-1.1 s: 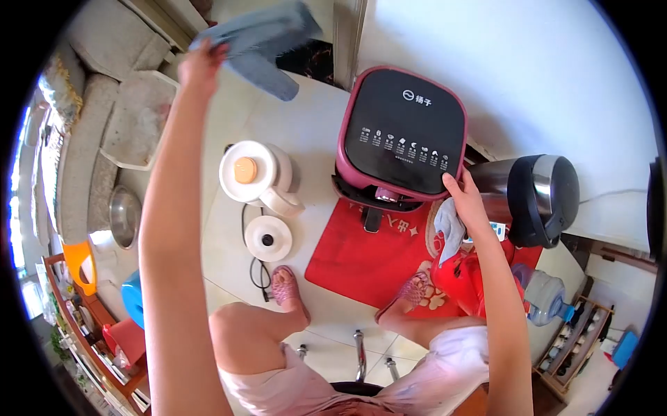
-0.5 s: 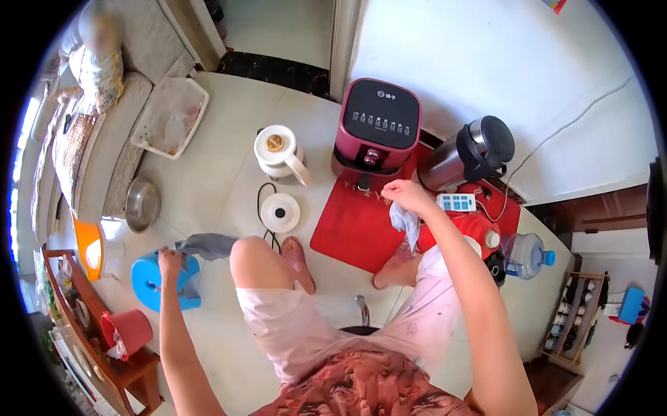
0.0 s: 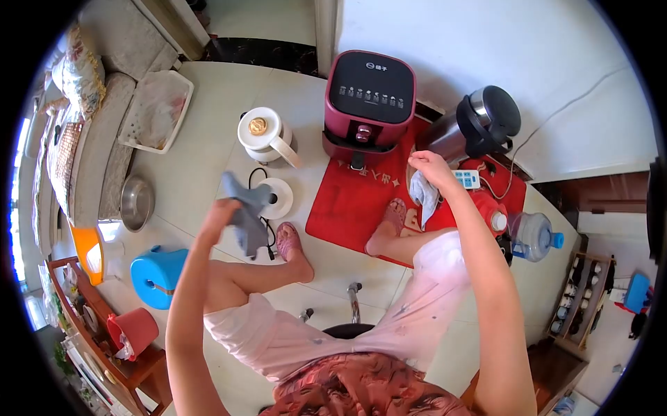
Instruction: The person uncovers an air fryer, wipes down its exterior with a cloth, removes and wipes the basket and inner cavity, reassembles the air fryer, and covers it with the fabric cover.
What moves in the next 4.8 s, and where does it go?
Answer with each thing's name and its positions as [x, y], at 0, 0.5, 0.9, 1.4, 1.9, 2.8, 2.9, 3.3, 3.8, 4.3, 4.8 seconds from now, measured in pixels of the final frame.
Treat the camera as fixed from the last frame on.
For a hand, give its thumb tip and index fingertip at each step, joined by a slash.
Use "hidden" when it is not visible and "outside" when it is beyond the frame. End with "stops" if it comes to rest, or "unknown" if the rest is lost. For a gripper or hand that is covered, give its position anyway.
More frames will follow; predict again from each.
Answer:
blue denim fabric cover: [248, 213] [343, 218] [343, 218] [343, 218] [343, 213] [349, 266] [359, 279] [366, 283] [371, 271] [361, 261] [348, 263]
maroon and black air fryer: [369, 104] [366, 98] [359, 94] [369, 94] [366, 104] stops
small pale grey wiping cloth: [423, 196] [410, 156] [402, 149] [393, 157] [409, 197] [377, 262] [383, 269] [379, 273] [403, 277] [407, 267] [400, 275]
left hand: [239, 202]/[242, 209] [336, 109]/[322, 107] [336, 96]/[318, 89] [336, 102]/[328, 98] [348, 244]/[331, 227] [314, 216]/[317, 215] [319, 225]/[320, 226] [346, 258]/[343, 235] [346, 243]/[348, 238] [330, 251]/[322, 232] [350, 227]/[345, 224]
right hand: [410, 158]/[412, 158] [403, 116]/[403, 125] [390, 114]/[393, 121] [393, 117]/[398, 126] [394, 164]/[392, 167] [360, 236]/[360, 231] [363, 239]/[364, 236] [358, 248]/[357, 234] [378, 244]/[384, 223] [395, 235]/[398, 228] [371, 240]/[372, 218]

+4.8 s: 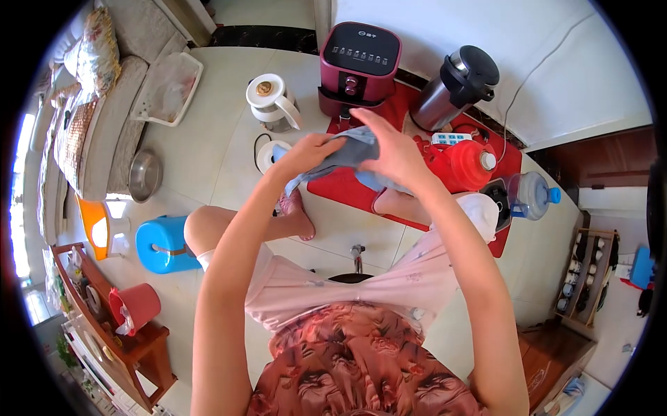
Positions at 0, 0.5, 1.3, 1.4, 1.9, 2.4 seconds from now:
blue denim fabric cover: [339, 154] [332, 146] [311, 72] [304, 25] [370, 19] [364, 39]
small pale grey wiping cloth: [391, 183] [402, 153] [421, 86] [403, 44] [439, 52] [411, 92]
left hand: [344, 144]/[340, 149] [288, 133]/[296, 114] [278, 34]/[277, 31] outside [398, 63]/[392, 50] [332, 62]/[326, 57]
right hand: [362, 149]/[361, 129] [400, 119]/[383, 97] [401, 47]/[385, 40] [391, 10]/[375, 1] [429, 20]/[433, 3] [400, 68]/[405, 59]

